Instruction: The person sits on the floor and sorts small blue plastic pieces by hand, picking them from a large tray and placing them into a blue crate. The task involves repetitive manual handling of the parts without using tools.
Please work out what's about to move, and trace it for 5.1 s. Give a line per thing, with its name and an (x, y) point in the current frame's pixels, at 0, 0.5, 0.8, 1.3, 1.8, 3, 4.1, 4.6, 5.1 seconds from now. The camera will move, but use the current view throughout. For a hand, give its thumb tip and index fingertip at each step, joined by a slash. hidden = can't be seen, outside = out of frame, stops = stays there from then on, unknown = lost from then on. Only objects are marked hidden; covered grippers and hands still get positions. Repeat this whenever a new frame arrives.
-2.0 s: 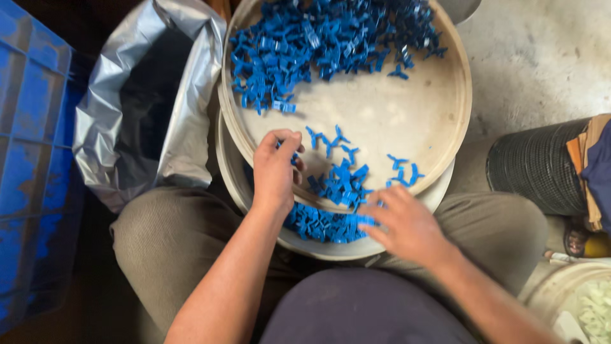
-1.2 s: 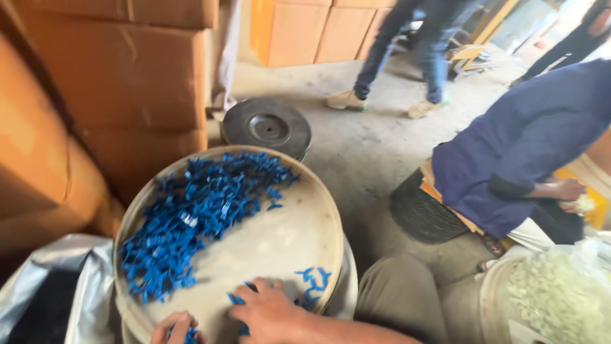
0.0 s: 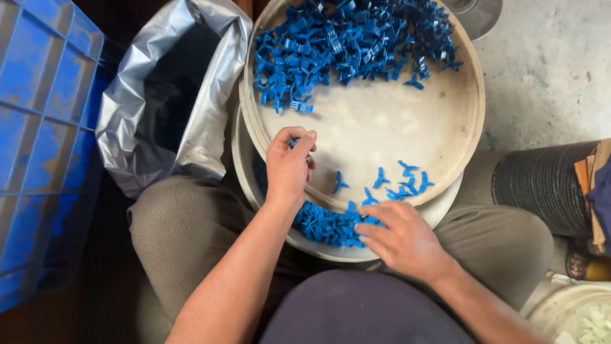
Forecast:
handful of blue plastic pieces: (294, 144) (288, 146) (312, 159) (311, 156) (314, 158) (302, 153) (173, 77) hidden hidden
small bunch of blue plastic clips: (409, 183) (409, 183) (409, 183) (391, 179) (397, 176) (388, 194) hidden hidden hidden
left hand: (314, 132)/(310, 136) (307, 139)/(303, 143) (319, 138)/(317, 142) (316, 140)/(313, 144) (319, 138)/(316, 142) (308, 132)/(305, 136) (171, 48)/(177, 50) (343, 248)/(333, 243) (369, 241)/(356, 235)
right hand: (365, 239)/(362, 227) (353, 220)/(350, 206) (360, 199)/(361, 189) (378, 201)/(390, 172) (392, 188)/(392, 169) (403, 202)/(394, 188) (386, 214)/(386, 203) (445, 198)/(445, 191) (475, 197)/(477, 189)

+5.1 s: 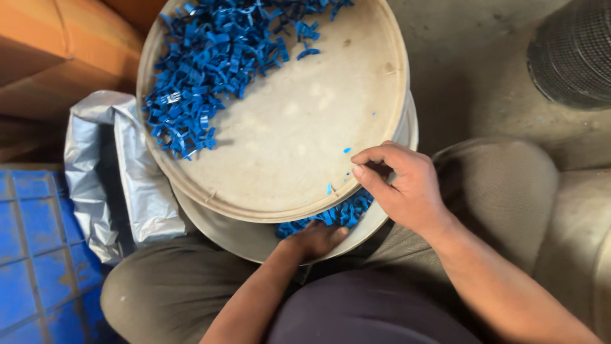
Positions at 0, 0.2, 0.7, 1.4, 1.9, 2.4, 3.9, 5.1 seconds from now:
batch of blue plastic clips: hidden hidden outside outside (293, 60) (217, 191) (167, 169) (167, 169)
left hand: (346, 233)/(343, 228) (329, 222)/(326, 197) (278, 214)/(281, 216) (263, 161)/(255, 151) (249, 161)/(240, 149) (232, 144)/(213, 132) (257, 138)/(259, 146) (246, 128)/(257, 139)
right hand: (358, 171)/(360, 160) (364, 166)/(365, 156) (332, 214)/(328, 197) outside (291, 26)/(310, 9) (231, 133)/(240, 122) (285, 138)/(281, 123) (271, 163)/(271, 162)

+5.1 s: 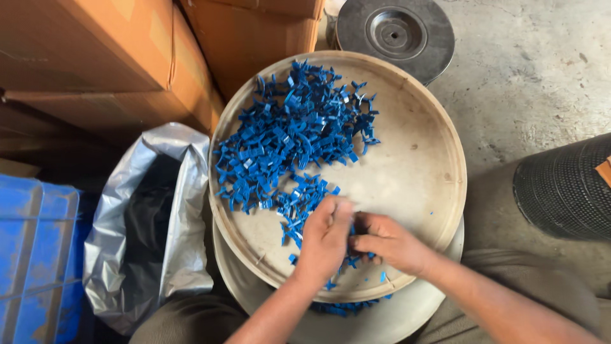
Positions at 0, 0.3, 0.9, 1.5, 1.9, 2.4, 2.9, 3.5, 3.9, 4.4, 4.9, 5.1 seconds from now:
blue plastic clip: (353, 234) (373, 219) (383, 195) stops
blue plastic clip: hidden hidden hidden hidden (370, 219) (360, 219) (364, 214) (353, 230) (408, 200) (419, 200) hidden hidden
left hand: (344, 205)/(346, 216) (345, 207)/(331, 211) (321, 196)/(324, 197) (340, 206)/(332, 214) (343, 195)/(323, 230) (355, 230)/(350, 229) (350, 218)/(343, 219) (348, 215)/(339, 219) (312, 197)/(313, 195) (345, 216)/(342, 215) (351, 212)/(349, 233) (329, 202)/(336, 214)
right hand: (351, 242)/(345, 239) (377, 223)/(380, 212) (356, 241)/(354, 227) (366, 230)/(366, 222) (368, 225)/(369, 216) (363, 226)/(360, 212) (365, 219)/(373, 209) (350, 252)/(337, 223) (397, 204)/(394, 193) (362, 224)/(363, 216) (369, 197)/(372, 196) (385, 205)/(389, 191)

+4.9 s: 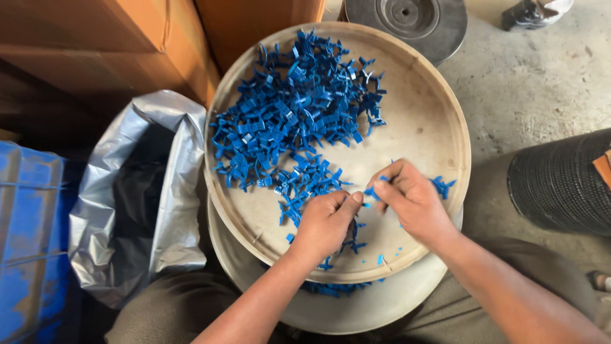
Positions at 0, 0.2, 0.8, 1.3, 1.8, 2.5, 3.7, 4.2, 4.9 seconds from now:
left hand: (359, 197)/(355, 218) (337, 185)/(344, 198) (361, 208)/(346, 211) (362, 207)/(352, 224) (334, 181)/(327, 179) (368, 205)/(352, 220) (307, 168)/(311, 170) (303, 152)/(308, 155) (265, 177)/(279, 180)
right hand: (379, 182)/(381, 181) (393, 191)/(398, 177) (380, 228)/(375, 219) (390, 207)/(386, 194) (361, 240)/(360, 230) (370, 228)/(369, 210) (348, 243)/(343, 232) (356, 216)/(357, 205) unknown

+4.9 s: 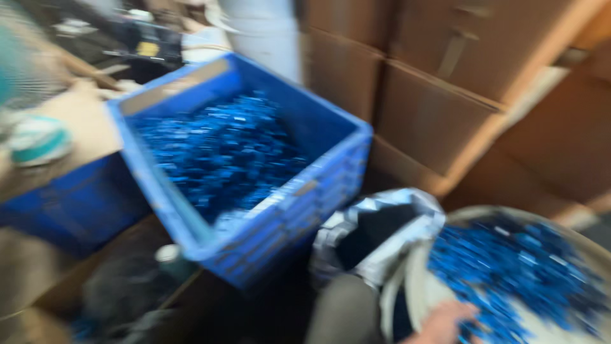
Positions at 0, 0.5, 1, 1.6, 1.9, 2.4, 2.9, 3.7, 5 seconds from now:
handful of blue plastic pieces: hidden hidden outside (466, 330) (476, 339) outside outside hidden outside
left hand: (465, 297)/(471, 308) (480, 305)/(480, 312) (487, 324)/(497, 343) (470, 304)/(470, 307) (482, 315)/(482, 317) outside outside outside (501, 340)/outside

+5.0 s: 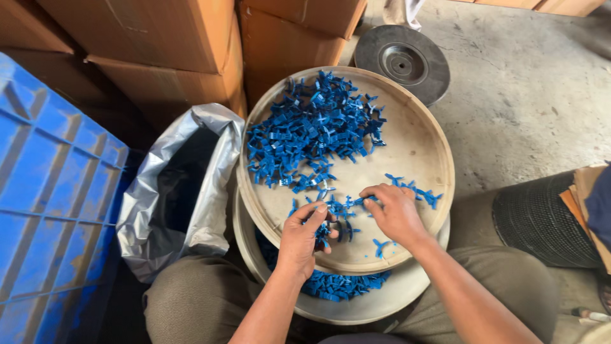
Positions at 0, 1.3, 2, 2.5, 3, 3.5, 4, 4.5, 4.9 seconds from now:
handful of blue plastic pieces: (323, 232) hidden (318, 230) (317, 229) (315, 227) (318, 228) (321, 226) (331, 245) (336, 236)
left hand: (321, 207)/(328, 204) (346, 249)/(342, 238) (313, 208)/(319, 206) (318, 211)/(315, 206) (316, 210)/(312, 207) (319, 207)/(317, 205) (319, 204)/(321, 204) (340, 213)/(341, 220) (355, 230)/(350, 239)
right hand: (367, 205)/(363, 197) (348, 243)/(348, 223) (361, 224)/(364, 209) (381, 213)/(382, 202) (358, 214)/(359, 207) (358, 201)/(364, 195) (349, 232)/(366, 225) (362, 242)/(367, 230) (358, 248)/(360, 230)

